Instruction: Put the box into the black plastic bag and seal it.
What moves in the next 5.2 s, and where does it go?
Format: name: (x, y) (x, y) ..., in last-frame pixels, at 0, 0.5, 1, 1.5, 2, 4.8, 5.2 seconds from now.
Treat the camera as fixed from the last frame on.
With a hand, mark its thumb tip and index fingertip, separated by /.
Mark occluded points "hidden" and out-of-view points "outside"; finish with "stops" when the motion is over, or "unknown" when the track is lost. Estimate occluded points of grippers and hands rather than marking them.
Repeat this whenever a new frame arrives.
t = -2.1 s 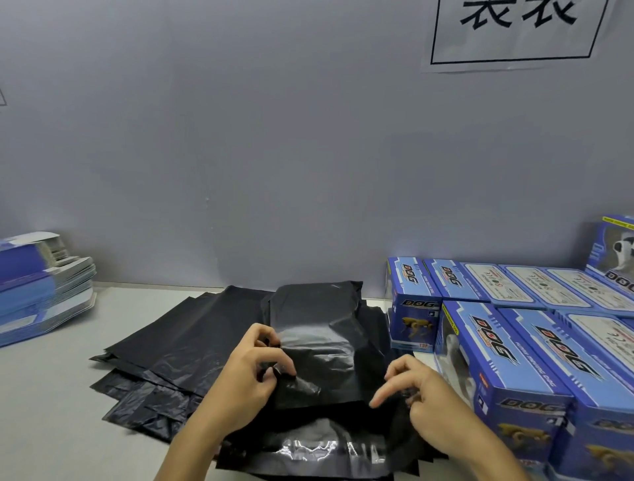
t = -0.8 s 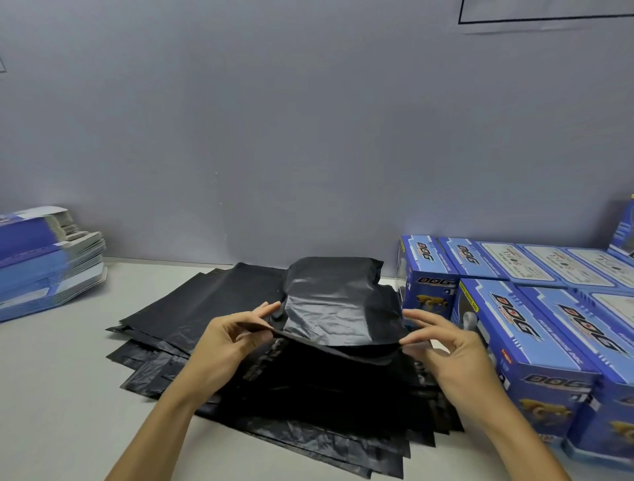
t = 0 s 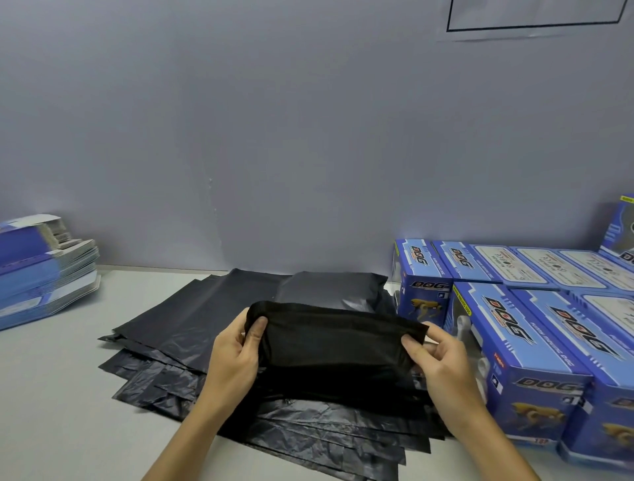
blue robot dog toy box: (620, 231) (620, 231) (620, 231) (620, 231) (620, 231) hidden outside
left hand: (264, 318)/(276, 315) (268, 323)/(258, 353) (263, 310)/(264, 336) (271, 320)/(263, 346) (282, 336)/(292, 324) unknown
right hand: (402, 336)/(393, 333) (391, 347)/(391, 361) (397, 323)/(395, 333) (380, 334)/(387, 340) (376, 354)/(369, 345) unknown

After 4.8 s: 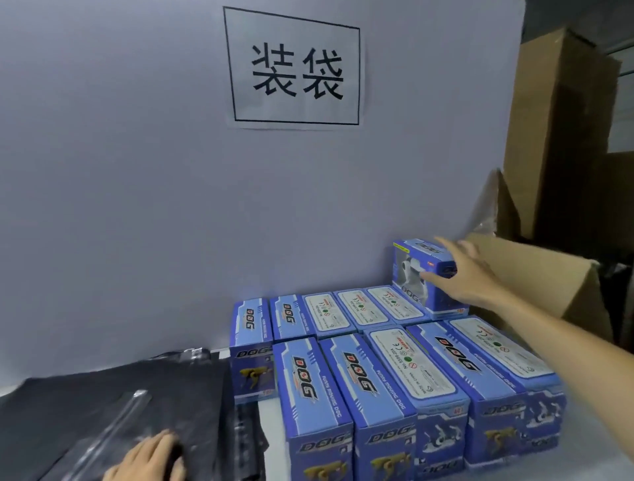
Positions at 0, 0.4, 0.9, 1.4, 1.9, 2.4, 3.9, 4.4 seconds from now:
blue robot dog toy box: hidden (431, 258) (251, 281) (179, 434) (180, 445) (171, 448) (161, 468) (200, 413)
black plastic mailer bag: (69, 422) (69, 422) outside outside outside outside outside (50, 396)

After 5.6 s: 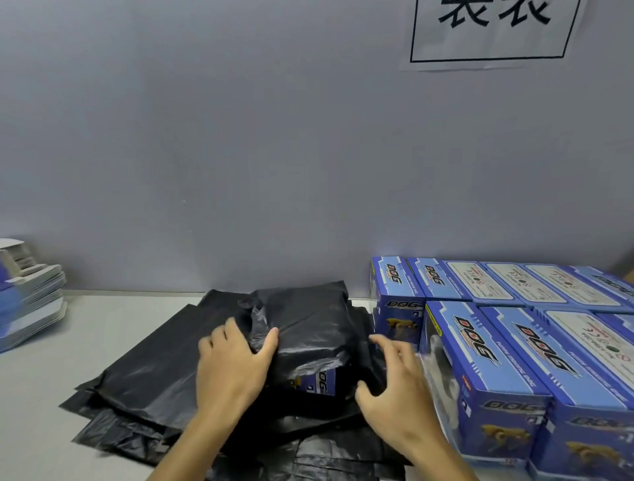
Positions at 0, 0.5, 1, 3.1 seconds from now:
blue robot dog toy box: (317, 381) (320, 351) (277, 365) hidden
left hand: (274, 326)/(242, 325) (311, 341)/(294, 297) (186, 407)/(242, 371) unknown
right hand: (355, 381)/(365, 339) (376, 378)/(388, 390) (395, 385)/(362, 386) unknown

